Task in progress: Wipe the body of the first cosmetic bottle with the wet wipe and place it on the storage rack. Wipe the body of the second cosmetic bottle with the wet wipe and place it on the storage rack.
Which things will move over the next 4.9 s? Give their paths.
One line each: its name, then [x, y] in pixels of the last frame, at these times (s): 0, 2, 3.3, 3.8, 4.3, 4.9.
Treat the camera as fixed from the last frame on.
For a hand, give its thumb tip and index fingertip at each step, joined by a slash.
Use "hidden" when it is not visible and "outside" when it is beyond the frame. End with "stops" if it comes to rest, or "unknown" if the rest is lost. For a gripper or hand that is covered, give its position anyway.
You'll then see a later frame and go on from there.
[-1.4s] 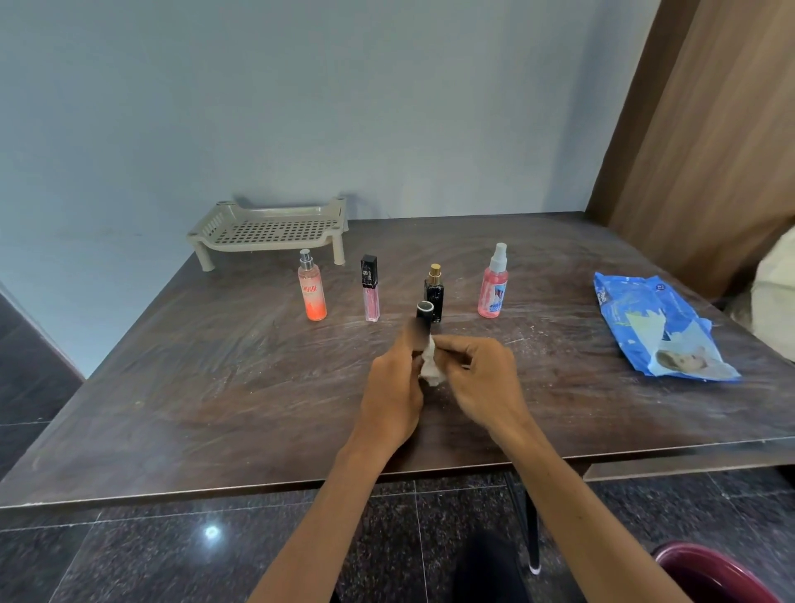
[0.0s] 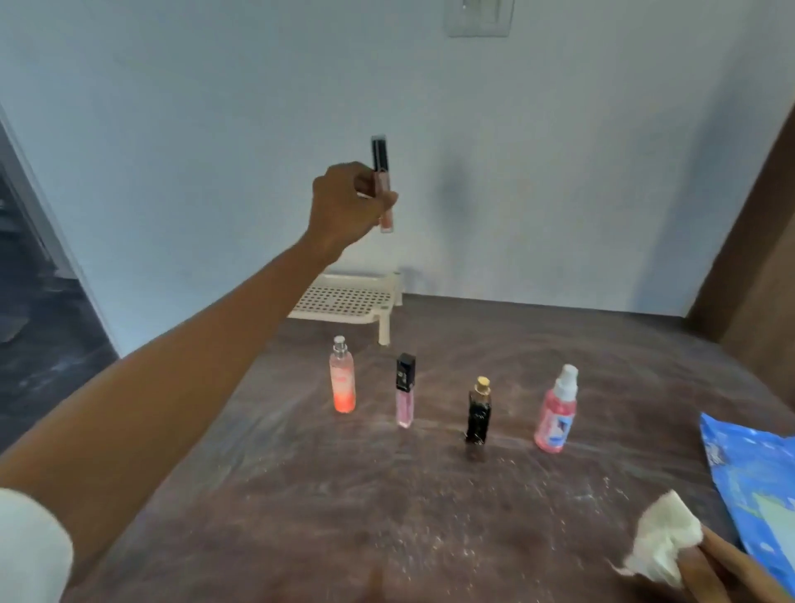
pink spray bottle with white cap: [556, 413] [556, 413] [465, 523] [436, 527] stops
white wet wipe: hidden hidden [667, 541] [439, 539] [454, 521] [449, 531]

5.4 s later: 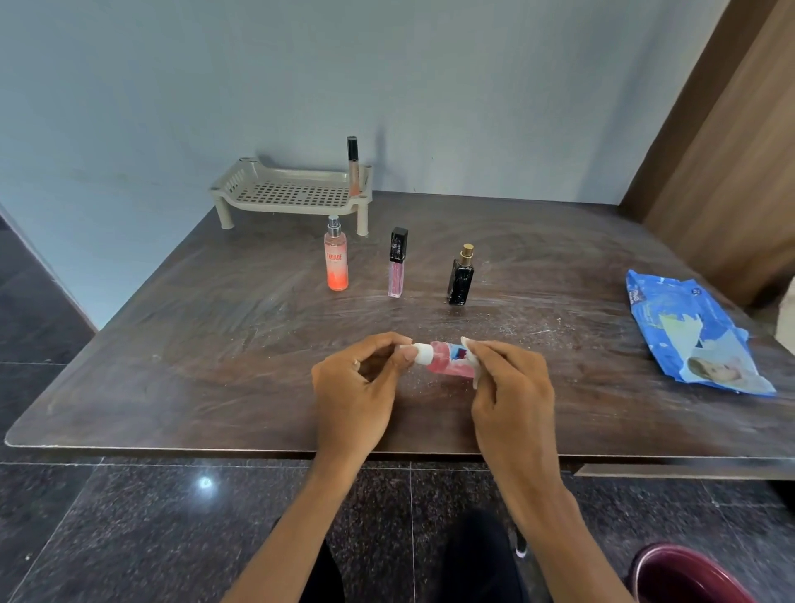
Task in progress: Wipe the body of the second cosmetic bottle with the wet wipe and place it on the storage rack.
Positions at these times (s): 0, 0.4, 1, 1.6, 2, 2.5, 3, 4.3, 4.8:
white wet wipe: [472, 359] [467, 358] [439, 360] [483, 353] [460, 359] [441, 362] [480, 354] stops
left hand: [415, 349]/[412, 339] [414, 346]/[411, 345] [435, 362]/[427, 358] [423, 353]/[426, 352] [425, 353]/[428, 354] [421, 353]/[427, 355] [431, 354]/[430, 342] [423, 346]/[424, 350] [424, 345]/[427, 350]
right hand: [478, 365]/[473, 336] [476, 363]/[468, 335] [453, 362]/[437, 344] [492, 347]/[480, 333] [469, 361]/[455, 339] [456, 370]/[442, 346] [488, 350]/[474, 337] [494, 356]/[478, 337] [485, 359]/[470, 338]

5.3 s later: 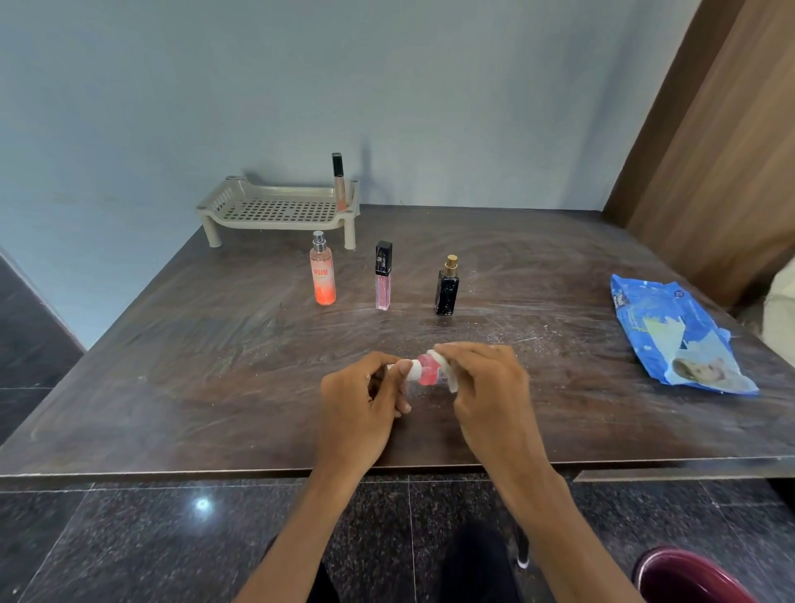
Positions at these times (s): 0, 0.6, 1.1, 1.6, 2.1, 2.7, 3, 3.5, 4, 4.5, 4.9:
pink spray bottle with white cap: [429, 369] [428, 369] [428, 365] [432, 364] [432, 367] [433, 366] [421, 376] [423, 376] [431, 368] [435, 353] [428, 353]
white wet wipe: [445, 368] [446, 366] [443, 364] [462, 360] [466, 364] [470, 364] [419, 366] [427, 369] [462, 366] [451, 357] [438, 353]
left hand: [406, 357]/[410, 364] [406, 354]/[410, 363] [420, 365]/[416, 357] [410, 363]/[410, 362] [409, 361]/[408, 358] [408, 356]/[408, 355] [405, 355]/[406, 356] [407, 355]/[408, 359] [409, 356]/[409, 360] [430, 349]/[426, 336] [423, 342]/[420, 327]
right hand: [451, 367]/[437, 348] [454, 361]/[440, 343] [453, 368]/[439, 342] [472, 360]/[459, 337] [477, 365]/[463, 340] [478, 366]/[467, 342] [430, 381]/[416, 350] [435, 379]/[425, 350] [471, 367]/[462, 344] [461, 348]/[444, 329] [450, 349]/[437, 327]

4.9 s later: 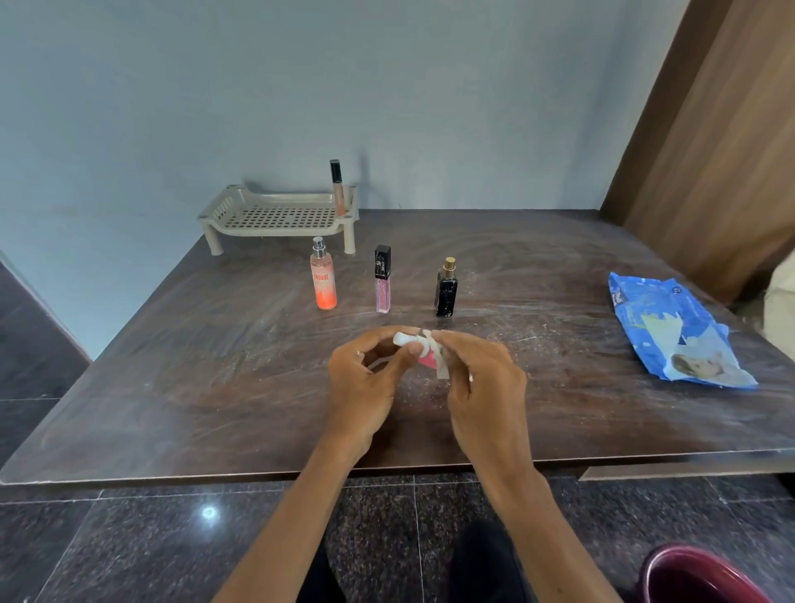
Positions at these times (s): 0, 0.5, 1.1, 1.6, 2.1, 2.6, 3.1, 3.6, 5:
white wet wipe: [437, 354] [444, 356] [433, 353] [441, 354] [453, 358] [464, 362] [467, 362] [438, 358] [452, 360]
left hand: [422, 343]/[419, 329] [421, 339]/[420, 334] [421, 336]/[422, 337] [420, 339]/[414, 336] [420, 337]/[411, 338] [418, 340]/[407, 351] [418, 339]/[402, 356] [428, 348]/[417, 339] [425, 348]/[418, 347]
right hand: [449, 350]/[436, 328] [450, 350]/[435, 334] [440, 348]/[427, 329] [444, 341]/[429, 343] [456, 344]/[443, 353] [466, 357]/[456, 342] [474, 358]/[458, 348] [444, 360]/[433, 338] [457, 357]/[445, 337]

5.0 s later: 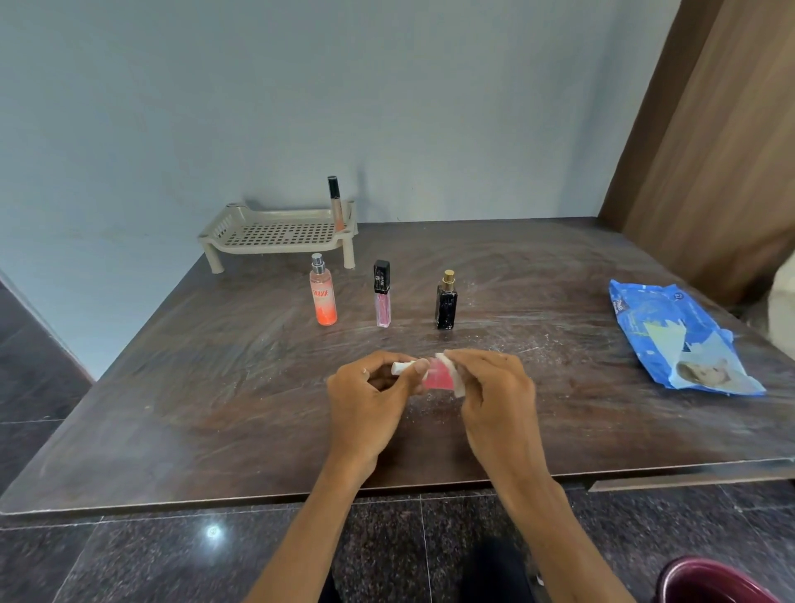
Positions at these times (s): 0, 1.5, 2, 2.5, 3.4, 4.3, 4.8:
white wet wipe: [453, 374] [438, 371] [441, 372] [455, 373] [451, 374] [458, 370] [438, 369]

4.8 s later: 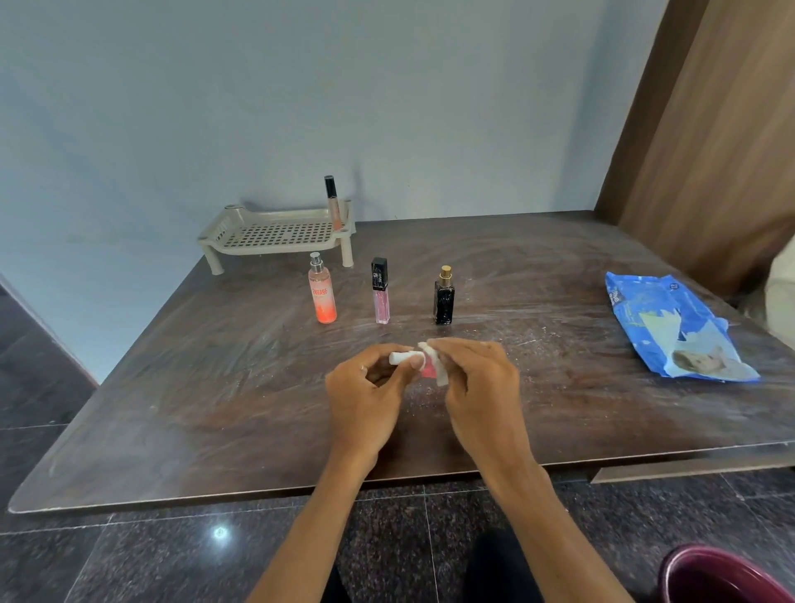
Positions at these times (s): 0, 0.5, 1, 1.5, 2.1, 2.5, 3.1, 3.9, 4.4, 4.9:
white wet wipe: [436, 363] [428, 365] [432, 366] [464, 369] [446, 362] [435, 363] [430, 365] [431, 368] [426, 357] [423, 354]
left hand: [421, 357]/[414, 349] [416, 353]/[413, 352] [420, 353]/[416, 353] [417, 352]/[412, 331] [422, 357]/[417, 344] [419, 351]/[414, 349] [416, 351]/[408, 358] [414, 350]/[411, 347] stops
right hand: [443, 358]/[429, 341] [431, 360]/[420, 345] [438, 357]/[424, 351] [469, 361]/[454, 349] [454, 359]/[439, 339] [444, 354]/[427, 340] [434, 357]/[422, 346] [435, 381]/[429, 351] [432, 379]/[420, 356] [431, 359]/[428, 371]

